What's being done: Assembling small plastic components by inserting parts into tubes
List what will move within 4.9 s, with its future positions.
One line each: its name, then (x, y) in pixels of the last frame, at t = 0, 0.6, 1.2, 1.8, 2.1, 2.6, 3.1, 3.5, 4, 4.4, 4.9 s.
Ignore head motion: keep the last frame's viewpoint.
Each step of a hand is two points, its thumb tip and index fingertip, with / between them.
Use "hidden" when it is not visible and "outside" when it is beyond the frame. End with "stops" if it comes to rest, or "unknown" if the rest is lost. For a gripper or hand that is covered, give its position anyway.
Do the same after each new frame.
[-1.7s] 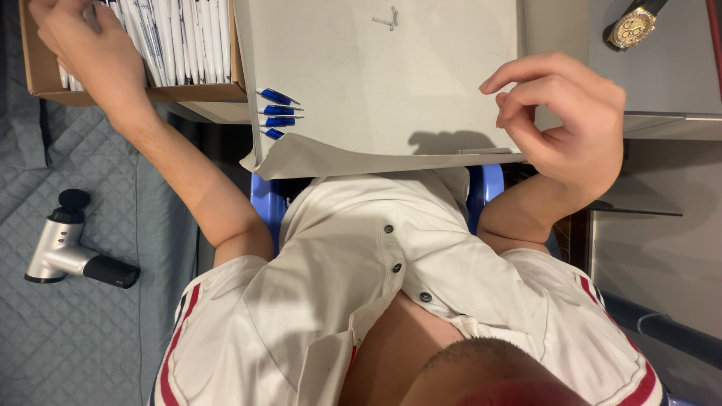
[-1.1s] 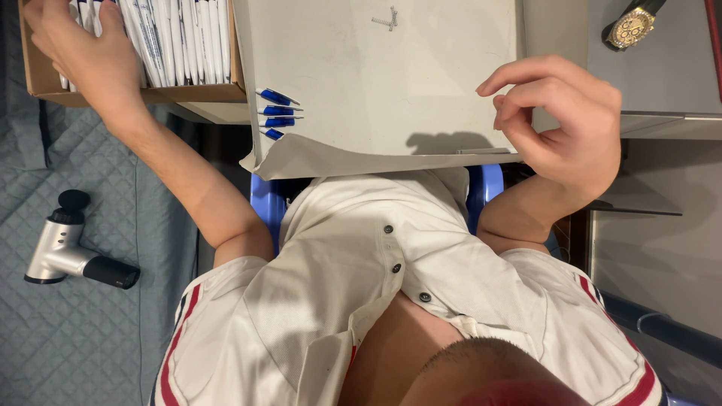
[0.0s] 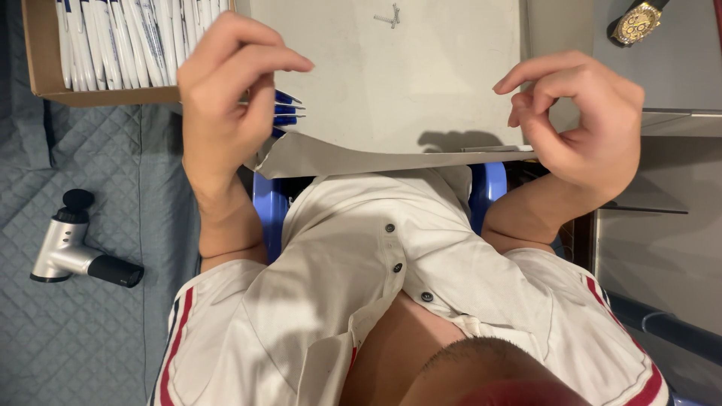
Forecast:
left hand: (253, 64)/(306, 64) (345, 106)/(340, 112) (322, 137)/(326, 141) (345, 132)/(344, 148) (336, 128)/(333, 145) (328, 136)/(319, 145) (330, 134)/(319, 146) (328, 134)/(318, 146) (323, 134)/(315, 146) (316, 134)/(311, 147) (314, 134)/(310, 148)
right hand: (527, 92)/(543, 115) (519, 83)/(502, 93) (483, 81)/(484, 77) (479, 81)/(471, 84) (478, 82)/(468, 85) (476, 83)/(467, 88) stops

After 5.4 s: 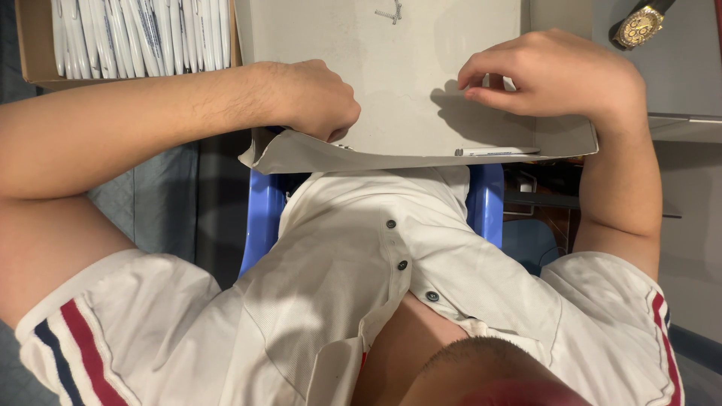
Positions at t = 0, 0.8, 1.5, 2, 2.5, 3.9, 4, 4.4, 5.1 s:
thin white ink refill: hidden hidden hidden (364, 150) (370, 154) (368, 152) (368, 152) (371, 158) (377, 84)
small metal spring: hidden hidden hidden hidden hidden hidden (421, 10) (424, 23) (438, 41)
left hand: (315, 133)/(313, 147) (313, 133)/(312, 147) (314, 132)/(312, 146) (356, 148)/(340, 146) (342, 147)/(331, 151) (338, 140)/(332, 150) (342, 143)/(335, 152) (352, 148)/(340, 154) (368, 89)/(357, 63)
right hand: (476, 91)/(467, 92) (478, 77)/(468, 75) unknown

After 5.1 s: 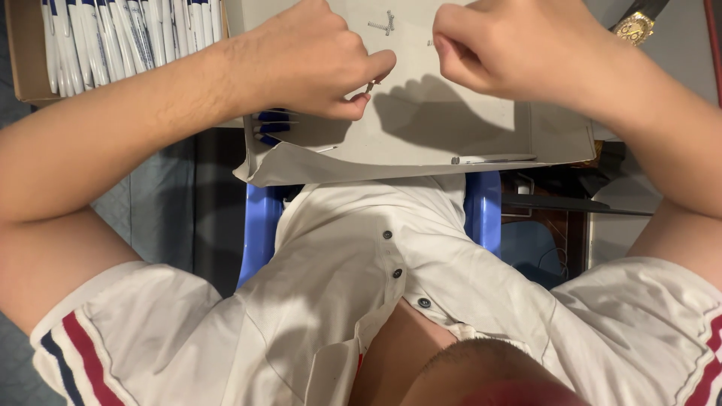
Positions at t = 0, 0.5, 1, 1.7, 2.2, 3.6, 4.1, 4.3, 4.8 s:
thin white ink refill: (370, 87) (376, 100) (399, 106) hidden hidden (398, 92) (389, 100) (387, 102) (384, 104)
small metal spring: (430, 43) (421, 66) (407, 106) hidden hidden (406, 89) (396, 98) (394, 100) (391, 102)
left hand: (362, 92)/(350, 67) (385, 93)/(362, 79) (402, 108)/(388, 94) (396, 100)/(389, 90) (399, 98)/(395, 81) (400, 102)/(377, 101) (388, 109)/(359, 104) (385, 112)/(356, 106) (381, 113)/(351, 109)
right hand: (452, 34)/(467, 44) (432, 63)/(439, 61) (417, 94)/(442, 97) (411, 94)/(453, 102) (406, 91)/(430, 93) (437, 72)/(467, 76) (467, 135)/(485, 118) (468, 145)/(486, 127) (468, 147)/(479, 143)

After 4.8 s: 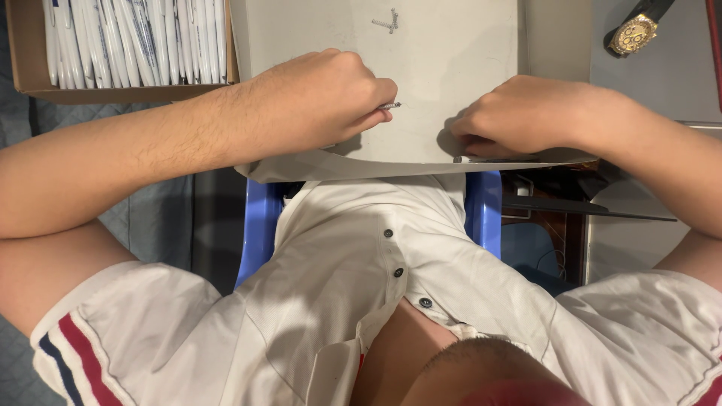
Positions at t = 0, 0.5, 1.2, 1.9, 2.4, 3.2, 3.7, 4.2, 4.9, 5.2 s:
thin white ink refill: (387, 106) (387, 107) (386, 108) (392, 99) (412, 113) (400, 101) (396, 84) (390, 89) (392, 66) (398, 74)
small metal spring: (394, 105) (393, 106) (393, 107) (396, 97) (415, 113) (414, 102) (423, 87) (421, 96) (422, 71) (428, 80)
white pen barrel with gray tip: (490, 159) (477, 158) (473, 154) hidden hidden (457, 117) (475, 101) (485, 77) (452, 75) hidden
left hand: (384, 115)/(354, 111) (382, 114)/(355, 110) (380, 115)/(356, 112) (380, 109)/(354, 103) (355, 110)/(363, 122) (386, 103)/(359, 96) (374, 89)/(354, 82) (375, 91)/(363, 90) (358, 62)/(356, 60) (370, 69)/(363, 66)
right hand: (470, 151)/(480, 146) (472, 161)/(480, 160) (475, 154)/(498, 150) (476, 94)/(457, 80) (420, 120)/(449, 105) (431, 99)/(450, 103) (443, 81)/(461, 85) (438, 102)/(457, 56) (446, 84)/(426, 56) (438, 90)/(428, 70)

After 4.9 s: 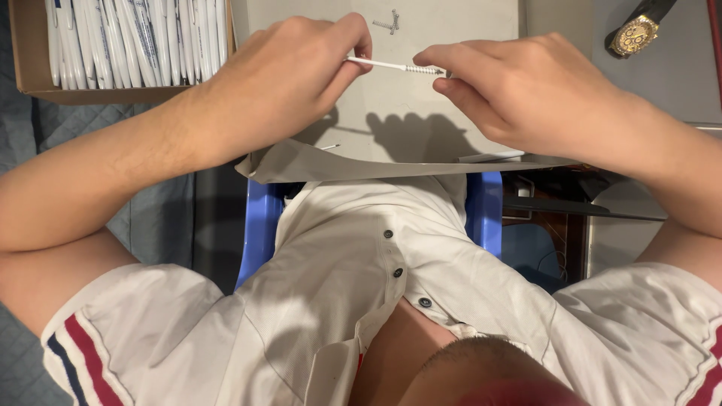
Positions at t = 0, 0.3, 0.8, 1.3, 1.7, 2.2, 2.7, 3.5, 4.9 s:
thin white ink refill: (390, 65) (396, 73) (401, 86) (405, 78) (427, 66) (395, 49) hidden hidden hidden
white pen barrel with gray tip: (449, 74) hidden hidden hidden hidden hidden hidden (471, 91) (444, 132)
left hand: (356, 61)/(354, 60) (368, 69)/(362, 65) (392, 93)/(373, 88) (371, 76)/(358, 76) (367, 63)/(360, 64) (372, 30)/(369, 31) (377, 37)/(367, 20) (387, 63)/(374, 60) (441, 117)/(418, 126)
right hand: (445, 83)/(425, 55) (437, 89)/(427, 69) (429, 94)/(426, 84) (442, 81)/(474, 95) (445, 75)/(441, 73) (465, 75)/(405, 41) (467, 78)/(407, 45) (444, 101)/(446, 79) (426, 154)/(423, 152)

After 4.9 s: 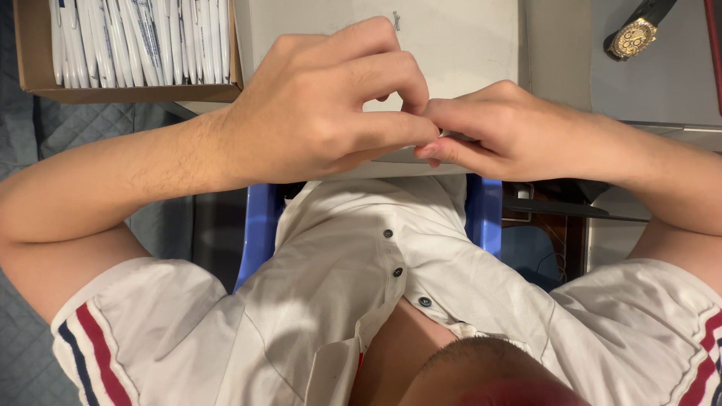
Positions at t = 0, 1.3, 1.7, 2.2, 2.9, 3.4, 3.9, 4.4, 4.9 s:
white pen barrel with gray tip: (444, 133) (454, 131) (461, 122) hidden hidden hidden hidden hidden hidden
blue pen clicker cap: hidden hidden hidden hidden hidden hidden hidden (299, 99) (314, 86)
left hand: (442, 119)/(418, 127) (447, 114)/(425, 125) (425, 98)/(453, 116) (377, 84)/(364, 73) (276, 62)/(284, 70) (267, 79)/(265, 92) (268, 80)/(267, 95) (281, 88)/(272, 93) (296, 79)/(293, 75)
right hand: (427, 155)/(424, 153) (425, 155)/(428, 150) (435, 138)/(436, 151) (438, 133)/(457, 154) (467, 138)/(467, 157) (467, 140)/(463, 156) (463, 139)/(460, 156) (441, 141)/(442, 149) (428, 140)/(444, 148)

